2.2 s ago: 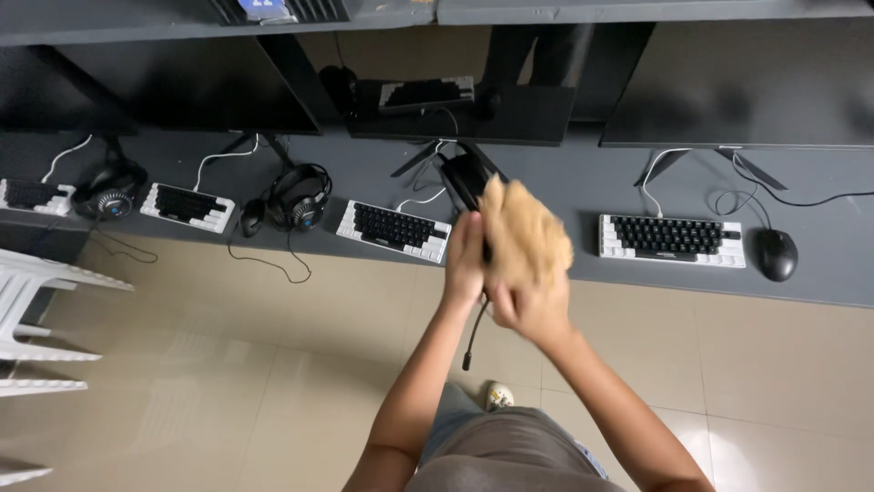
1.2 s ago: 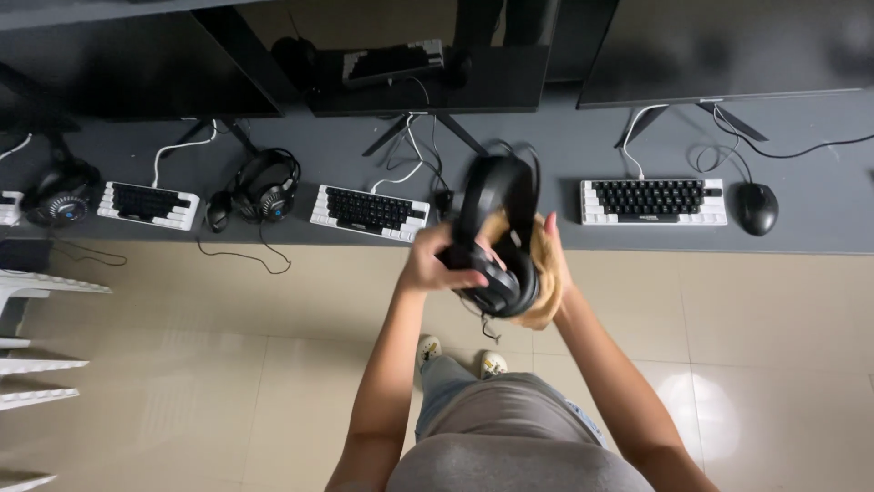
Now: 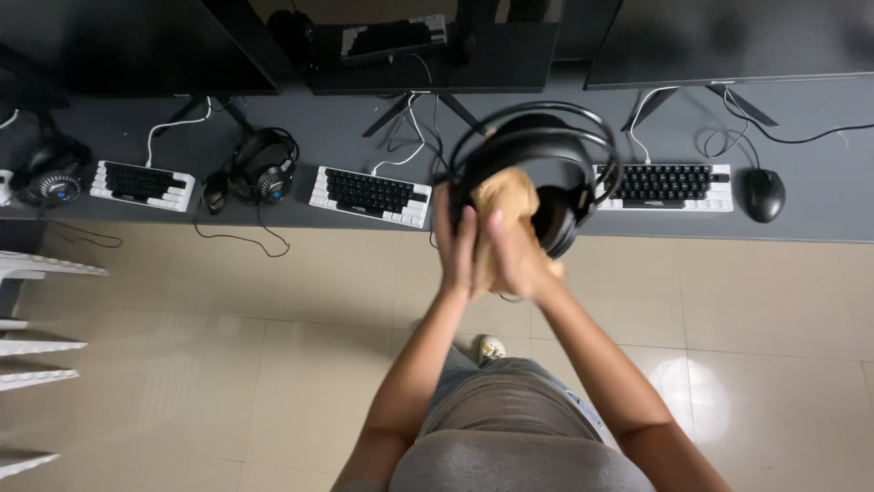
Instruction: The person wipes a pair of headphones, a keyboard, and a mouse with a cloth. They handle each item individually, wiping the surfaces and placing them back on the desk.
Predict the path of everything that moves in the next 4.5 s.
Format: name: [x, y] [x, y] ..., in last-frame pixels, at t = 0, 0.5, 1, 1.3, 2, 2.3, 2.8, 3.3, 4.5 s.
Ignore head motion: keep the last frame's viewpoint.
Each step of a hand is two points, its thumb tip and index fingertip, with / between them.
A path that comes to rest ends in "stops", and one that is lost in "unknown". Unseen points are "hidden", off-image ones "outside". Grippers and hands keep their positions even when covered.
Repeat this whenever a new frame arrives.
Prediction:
black over-ear headphones: [530, 180] [550, 194] [536, 173] [534, 216] [500, 164] [485, 158] [499, 200] [421, 186] [481, 162]
tan cleaning cloth: [505, 219] [542, 288] [507, 227] [501, 290] [487, 203] [483, 190] [507, 291] [580, 209] [435, 200]
left hand: [471, 212]/[466, 183] [487, 205]/[477, 184] [477, 199]/[469, 172] [491, 236]/[481, 196] [452, 182]/[449, 168] [439, 182]/[448, 172] [457, 214]/[483, 213] [385, 208]/[406, 199] [412, 212]/[428, 191]
right hand: [490, 222]/[479, 197] [500, 206]/[479, 201] [497, 243]/[491, 234] [528, 219]/[494, 225] [466, 230]/[489, 232] [455, 227]/[470, 192] [561, 196]/[529, 200] [626, 213]/[589, 201] [431, 222]/[431, 185]

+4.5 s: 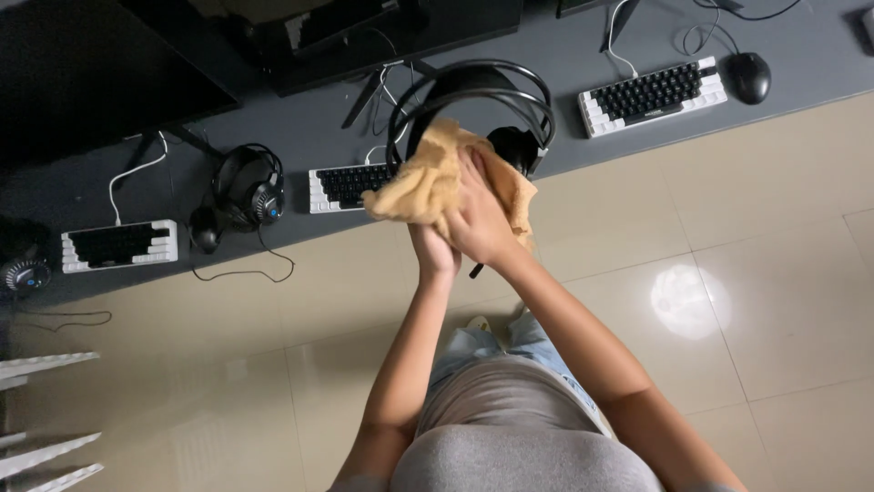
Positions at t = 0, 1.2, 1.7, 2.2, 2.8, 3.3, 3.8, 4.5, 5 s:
black over-ear headphones: [475, 130] [544, 161] [520, 146] [527, 145] [505, 199] [528, 209] [517, 206] [511, 205] [486, 171]
tan cleaning cloth: [440, 180] [517, 213] [499, 208] [526, 208] [536, 198] [557, 196] [532, 202] [543, 228] [563, 202]
left hand: [419, 199]/[428, 174] [485, 173]/[472, 143] [461, 161]/[464, 152] [483, 169]/[467, 153] [505, 220]/[490, 188] [522, 229]/[514, 201] [523, 225]/[513, 194] [510, 229]/[503, 198] [468, 177]/[455, 155]
right hand: [442, 203]/[431, 166] [511, 194]/[498, 182] [476, 232]/[472, 199] [507, 230]/[507, 184] [500, 212]/[504, 180] [517, 208]/[531, 179] [504, 232]/[513, 188] [512, 230]/[516, 194] [532, 212]/[540, 178]

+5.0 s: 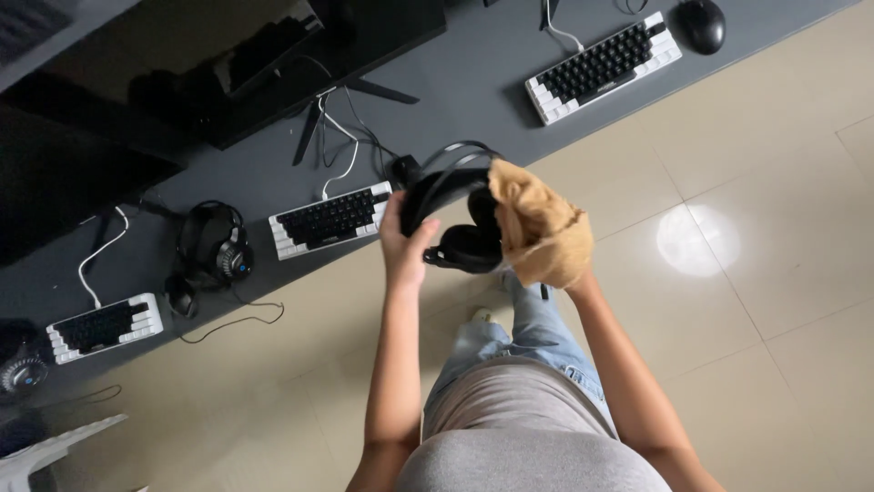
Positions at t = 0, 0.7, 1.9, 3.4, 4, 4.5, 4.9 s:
black over-ear headphones: [455, 209] [452, 163] [467, 178] [425, 173] [437, 156] [417, 150] [422, 119]
tan cleaning cloth: [541, 225] [525, 208] [520, 172] [494, 196] [487, 208] [472, 183] [493, 203]
left hand: [438, 220]/[420, 197] [424, 183]/[407, 163] [453, 186]/[434, 165] [390, 154]/[387, 148] [447, 172]/[417, 142] [449, 204]/[439, 170] [438, 162]/[433, 136]
right hand: [510, 239]/[512, 205] [519, 223]/[504, 199] [501, 177]/[502, 153] [484, 209]/[472, 188] [486, 184]/[472, 197] [470, 165]/[458, 170] [501, 177]/[486, 174]

